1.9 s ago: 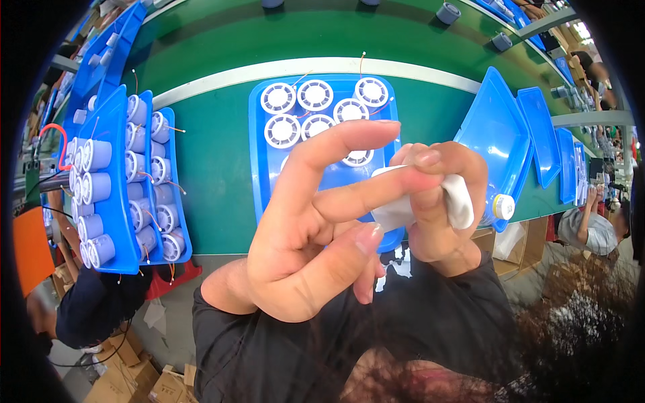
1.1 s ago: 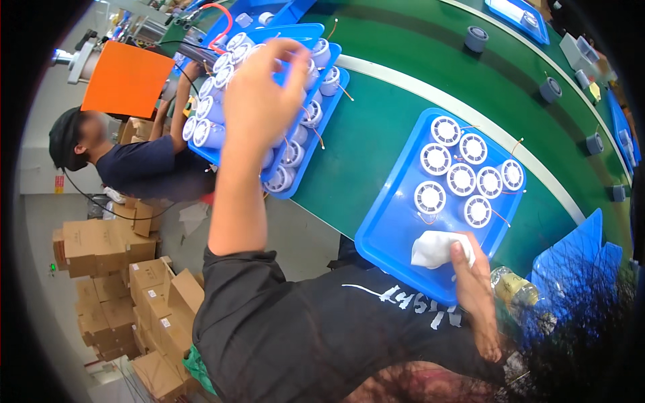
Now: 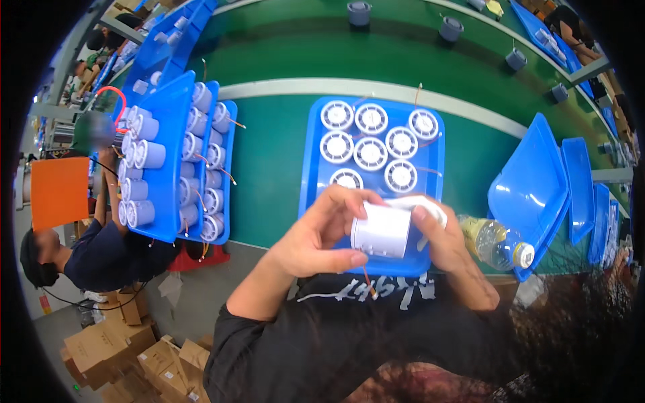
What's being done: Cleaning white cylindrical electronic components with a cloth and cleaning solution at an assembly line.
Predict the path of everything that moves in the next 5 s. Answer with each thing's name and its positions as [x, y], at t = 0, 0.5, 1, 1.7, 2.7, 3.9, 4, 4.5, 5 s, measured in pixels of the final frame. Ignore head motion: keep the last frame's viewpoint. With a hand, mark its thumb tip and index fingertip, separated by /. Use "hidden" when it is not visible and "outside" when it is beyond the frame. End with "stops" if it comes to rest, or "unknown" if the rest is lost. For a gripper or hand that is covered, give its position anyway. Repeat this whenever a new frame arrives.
white cleaning cloth: [423, 208] [415, 202] [378, 230] [405, 304] [411, 235] [419, 254] [417, 248] [419, 246] [417, 241]
white cylindrical component: [381, 231] [382, 203] [367, 217] [386, 264] [380, 216] [398, 237] [396, 234] [399, 229] [399, 225]
left hand: [361, 263]/[361, 210] [377, 224]/[365, 169] [371, 234]/[359, 178] [356, 275]/[378, 245] [378, 231]/[360, 174] [374, 267]/[364, 197] [372, 261]/[370, 202] [382, 254]/[377, 190] [378, 248]/[376, 196]
right hand: [415, 206]/[390, 202] [404, 239]/[407, 194] [361, 256]/[373, 193] [414, 208]/[368, 271] [412, 230]/[406, 211] [409, 263]/[411, 243] [426, 234]/[410, 228] [411, 246]/[416, 235] [424, 227]/[415, 224]

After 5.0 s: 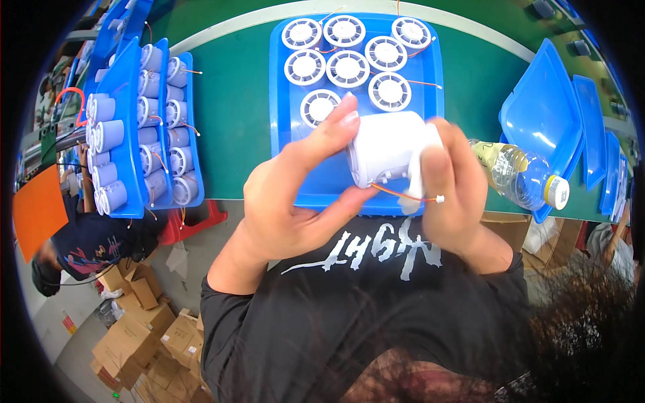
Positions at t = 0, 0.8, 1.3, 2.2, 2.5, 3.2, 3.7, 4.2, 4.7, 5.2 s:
white cleaning cloth: [418, 173] [412, 141] [392, 163] [369, 173] [384, 169] [403, 166] [410, 165] [424, 115] [371, 162] [394, 267]
white cylindrical component: [387, 148] [343, 156] [319, 144] [309, 125] stops
white cylindrical component: [109, 135] [109, 135] [109, 135] [116, 128] [137, 108] [372, 139] [370, 142] [353, 141] [352, 166] [391, 209]
left hand: [367, 185]/[353, 115] [327, 192]/[308, 122] [323, 161]/[325, 128] [114, 115]/[98, 121] [161, 127]/[115, 97] [349, 148]/[353, 111] [358, 171]/[355, 118] [349, 171]/[331, 115] [351, 200]/[341, 132] [350, 227]/[368, 165]
right hand: [425, 152]/[413, 151] [416, 147]/[387, 109] [390, 156]/[382, 156] [374, 168]/[371, 160] [394, 149]/[384, 151] [393, 150]/[396, 155] [393, 157]/[401, 156] [459, 102]/[425, 98] [351, 202]/[358, 127] [422, 117]/[339, 166]

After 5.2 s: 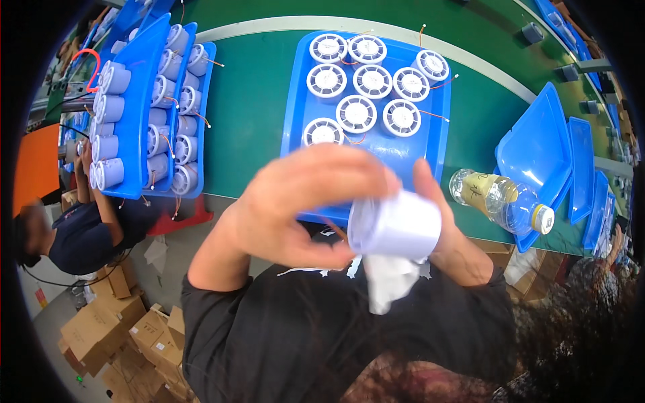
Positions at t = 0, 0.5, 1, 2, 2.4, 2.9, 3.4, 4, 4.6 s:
white cleaning cloth: [391, 279] [458, 156] [427, 186] [424, 195] [425, 201] [428, 199] [430, 214] [445, 177] [423, 185]
white cylindrical component: [395, 225] [393, 147] [399, 154] [405, 169] [409, 177] [410, 180] [415, 184] [399, 169] [373, 161]
left hand: [355, 238]/[384, 181] [374, 181]/[358, 105] [381, 188]/[362, 111] [380, 211]/[378, 128] [375, 207]/[386, 139] [382, 213]/[393, 161] [390, 216]/[387, 141] [369, 196]/[370, 130] [350, 192]/[343, 125]
right hand: [429, 146]/[352, 179] [471, 165]/[429, 125] [422, 185]/[411, 158] [412, 198]/[420, 186] [433, 185]/[418, 183] [433, 196]/[423, 188] [418, 215]/[427, 200] [428, 214]/[444, 182] [465, 163]/[421, 157]

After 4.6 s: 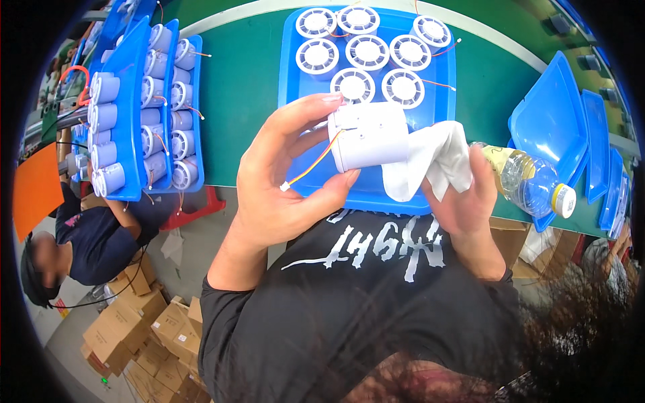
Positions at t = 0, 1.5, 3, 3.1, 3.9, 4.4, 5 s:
white cleaning cloth: [431, 159] [443, 146] [415, 146] [415, 144] [405, 106] [387, 114] [386, 114]
white cylindrical component: [315, 113] [315, 113] [315, 113] [315, 113] [260, 40] outside outside
white cylindrical component: [369, 136] hidden [375, 103] [373, 102] [309, 25] outside outside
blue plastic tray: [367, 107] [367, 107] [367, 107] [367, 107] [312, 24] outside hidden
right hand: [477, 134]/[427, 129] [448, 142]/[419, 134] [431, 146]/[416, 140] [430, 146]/[415, 139] [429, 102]/[403, 104] [403, 96]/[392, 107] [398, 96]/[391, 109]

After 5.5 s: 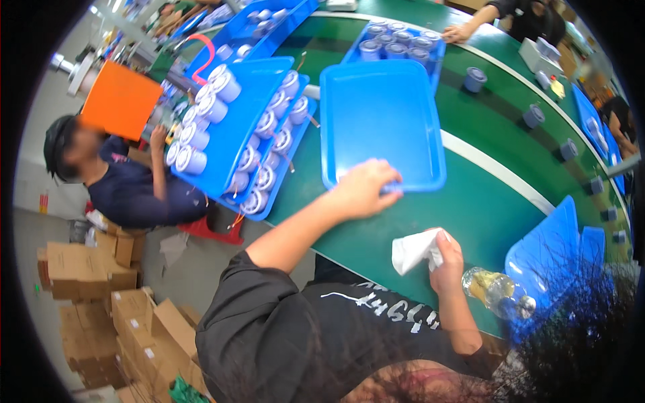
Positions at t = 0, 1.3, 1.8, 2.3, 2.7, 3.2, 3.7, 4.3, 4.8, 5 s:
white cleaning cloth: [416, 251] [388, 262] [430, 214] [408, 223] [387, 297] [448, 252] [432, 267] [440, 272] [426, 277] [432, 270]
blue plastic tray: [381, 125] [389, 211] stops
white cylindrical component: hidden [240, 142] [395, 222] [379, 209] [373, 266] [401, 238] [421, 247] [424, 257] [412, 257] [417, 251]
left hand: [397, 195]/[394, 182] [238, 167]/[219, 129] [389, 240]/[390, 196] [378, 225]/[378, 188] [355, 260]/[373, 221] [392, 259]/[393, 209] [404, 266]/[408, 215] [398, 277]/[414, 227] [391, 278]/[405, 222] [397, 273]/[404, 217]
right hand: [439, 234]/[424, 236] [396, 260]/[380, 259] [413, 243]/[417, 219] [380, 246]/[406, 218] [396, 243]/[369, 250] [446, 246]/[447, 241] [434, 266]/[429, 253] [446, 268]/[436, 260] [413, 280]/[422, 268] [425, 270]/[429, 263]

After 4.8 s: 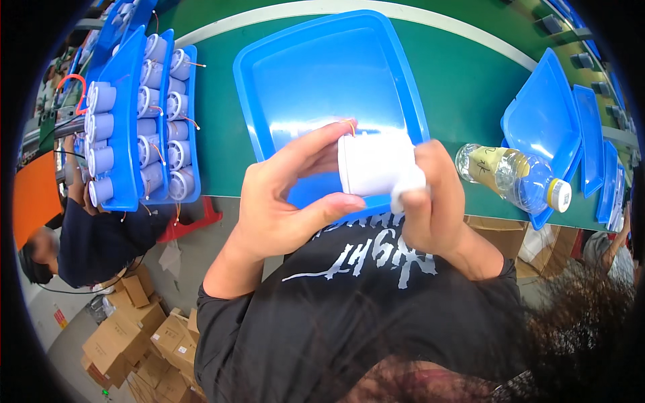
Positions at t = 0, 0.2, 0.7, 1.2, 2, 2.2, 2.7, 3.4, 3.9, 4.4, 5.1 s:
white cleaning cloth: [408, 183] [412, 170] [399, 152] [340, 119] [395, 170] [384, 171] [378, 169] [376, 171] [367, 176] [363, 181] [387, 207]
white cylindrical component: [376, 163] [379, 153] [367, 144] [327, 164] [313, 135] stops
white cylindrical component: [101, 190] [101, 190] [101, 190] [101, 190] [101, 190] [96, 165] [104, 149] [125, 128] [125, 128] [122, 162] [234, 188]
left hand: [359, 202]/[346, 118] [364, 192]/[342, 112] [343, 172]/[343, 127] [326, 186]/[284, 124] [97, 155]/[77, 164] [101, 157]/[85, 160] [89, 120]/[76, 117] [96, 81]/[86, 85] [108, 80]/[107, 65] [114, 166]/[99, 148] [228, 223]/[203, 142]
right hand: [390, 194]/[398, 173] [402, 176]/[404, 162] [405, 118]/[379, 129] [366, 177]/[348, 141] [417, 151]/[397, 146] [402, 154]/[385, 151] [393, 154]/[380, 150] [389, 152]/[378, 155] [380, 158]/[367, 161] [368, 161]/[349, 169] [381, 186]/[369, 192]

